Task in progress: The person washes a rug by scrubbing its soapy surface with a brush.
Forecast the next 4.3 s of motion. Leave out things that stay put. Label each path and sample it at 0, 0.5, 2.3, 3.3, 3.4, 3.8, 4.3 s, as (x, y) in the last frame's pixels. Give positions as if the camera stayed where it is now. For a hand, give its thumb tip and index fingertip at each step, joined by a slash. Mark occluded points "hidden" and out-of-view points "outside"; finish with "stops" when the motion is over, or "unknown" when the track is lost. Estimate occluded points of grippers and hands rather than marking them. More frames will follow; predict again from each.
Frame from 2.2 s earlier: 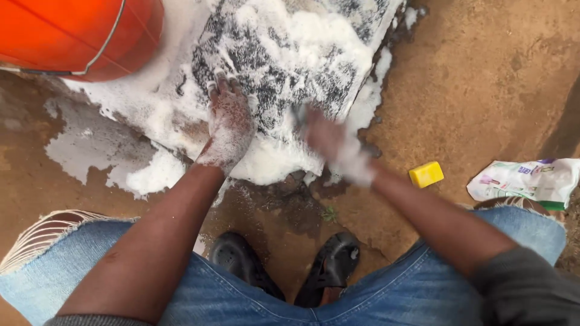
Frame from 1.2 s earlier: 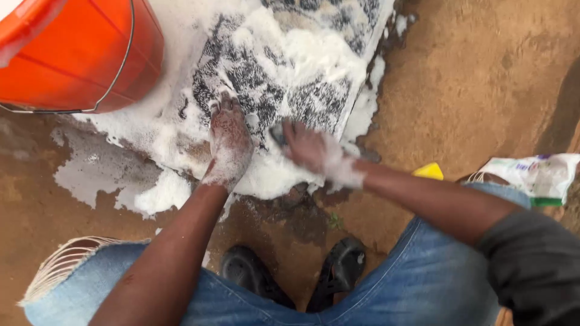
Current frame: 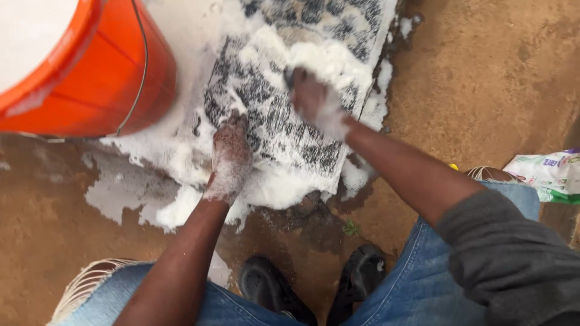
small dark scrubbing brush: (295, 81) (301, 84) (254, 106) (266, 121) (242, 91) (277, 111) (224, 82)
left hand: (254, 157)/(240, 116) (245, 159)/(239, 133) (237, 129)/(241, 117) (254, 126)/(261, 103) (223, 92)/(238, 71) (253, 110)/(275, 91) (231, 95)/(218, 86)
right hand: (301, 96)/(293, 76) (311, 114)/(295, 99) (303, 109)/(311, 78) (302, 106)/(309, 78) (304, 106)/(308, 78) (302, 107)/(308, 79) (303, 110)/(308, 81)

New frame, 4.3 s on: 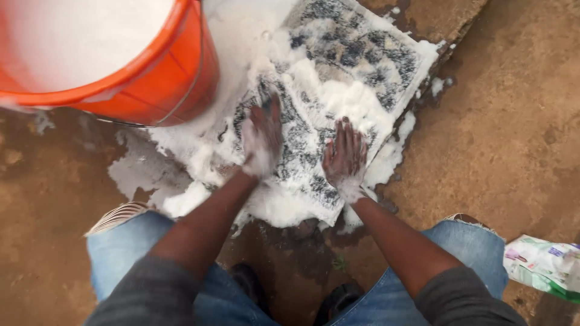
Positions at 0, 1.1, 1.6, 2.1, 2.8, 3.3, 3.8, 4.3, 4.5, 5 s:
small dark scrubbing brush: (266, 100) (241, 84) (245, 130) (256, 101) (265, 80) (281, 98) (292, 159) (306, 109) (294, 161) (313, 112)
left hand: (269, 111)/(260, 102) (243, 100)/(241, 70) (248, 138)/(244, 109) (242, 103)/(260, 90) (256, 84)/(269, 60) (269, 94)/(283, 86) (279, 151)/(294, 130) (290, 124)/(314, 105) (294, 171)/(302, 142) (315, 118)/(325, 92)

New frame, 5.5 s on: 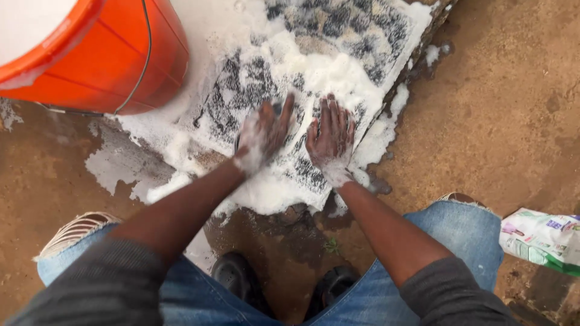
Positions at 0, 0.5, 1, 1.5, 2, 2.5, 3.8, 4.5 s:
small dark scrubbing brush: (276, 110) (257, 130) (236, 138) (231, 126) (235, 123) (248, 77) (277, 141) (209, 87)
left hand: (278, 124)/(292, 96) (261, 133)/(261, 121) (244, 161)/(242, 127) (230, 153)/(236, 115) (242, 139)/(244, 111) (250, 92)/(249, 68) (267, 152)/(281, 124) (224, 107)/(229, 84)

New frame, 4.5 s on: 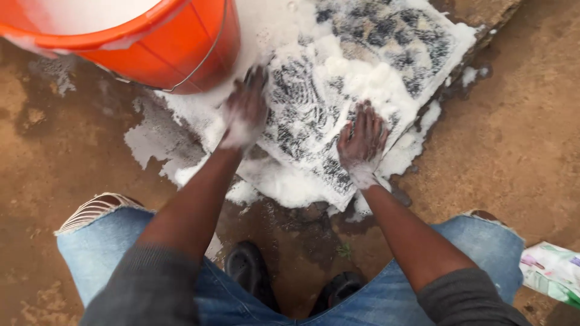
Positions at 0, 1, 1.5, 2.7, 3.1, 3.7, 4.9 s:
small dark scrubbing brush: (255, 80) (241, 115) (247, 126) (246, 113) (303, 163) (332, 177) (310, 117)
left hand: (265, 101)/(274, 79) (251, 126)/(250, 100) (240, 128)/(246, 91) (264, 146)/(283, 116) (279, 160)/(307, 145) (327, 196)/(328, 160) (299, 132)/(310, 105)
right hand: (349, 124)/(363, 102) (349, 117)/(362, 96) (352, 114)/(366, 95) (353, 111)/(366, 91) (352, 116)/(366, 95) (365, 115)/(365, 97) (363, 133)/(367, 109)

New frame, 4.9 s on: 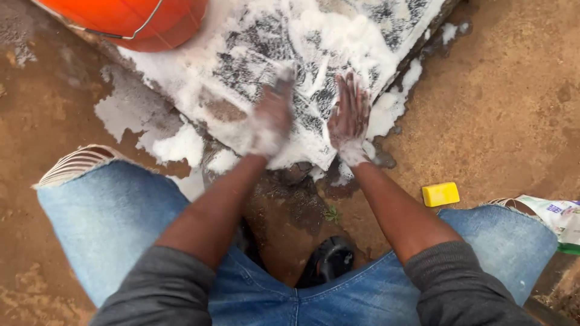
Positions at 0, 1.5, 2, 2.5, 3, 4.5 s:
small dark scrubbing brush: (282, 86) (302, 100) (296, 82) (236, 41) (250, 50) (237, 23)
left hand: (271, 103)/(281, 73) (284, 104)/(305, 83) (281, 107)/(297, 71) (253, 65)/(246, 18) (252, 90)/(233, 63) (221, 98)/(212, 87)
right hand: (337, 100)/(341, 75) (347, 100)/(350, 68) (320, 91)/(331, 63) (298, 80)/(318, 69) (261, 80)/(262, 22) (247, 44)/(226, 21)

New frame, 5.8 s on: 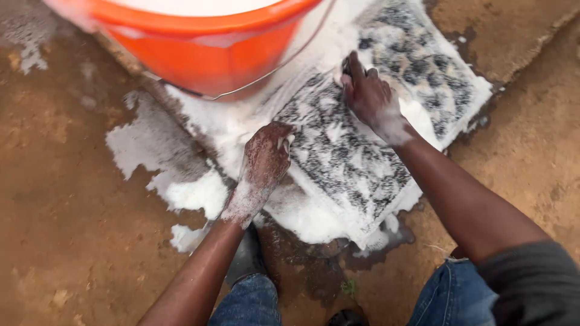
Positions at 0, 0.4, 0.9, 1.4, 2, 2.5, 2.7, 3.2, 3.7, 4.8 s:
small dark scrubbing brush: (351, 70) (363, 137) (380, 115) (375, 108) (395, 81) (384, 77) (362, 111) (359, 79) (382, 91) (392, 156)
left hand: (282, 141)/(293, 127) (316, 123)/(325, 104) (315, 125)/(326, 105) (321, 125)/(328, 100) (325, 117)/(328, 102) (321, 120)/(325, 100) (317, 125)/(324, 102) (317, 124)/(324, 100) (318, 119)/(325, 99) (348, 130)/(346, 113)
right hand: (341, 85)/(346, 56) (360, 140)/(364, 110) (380, 128)/(376, 98) (368, 122)/(368, 92) (385, 107)/(390, 74) (377, 95)/(383, 63) (362, 122)/(363, 95) (355, 97)/(369, 75) (376, 107)/(391, 87) (387, 164)/(402, 143)

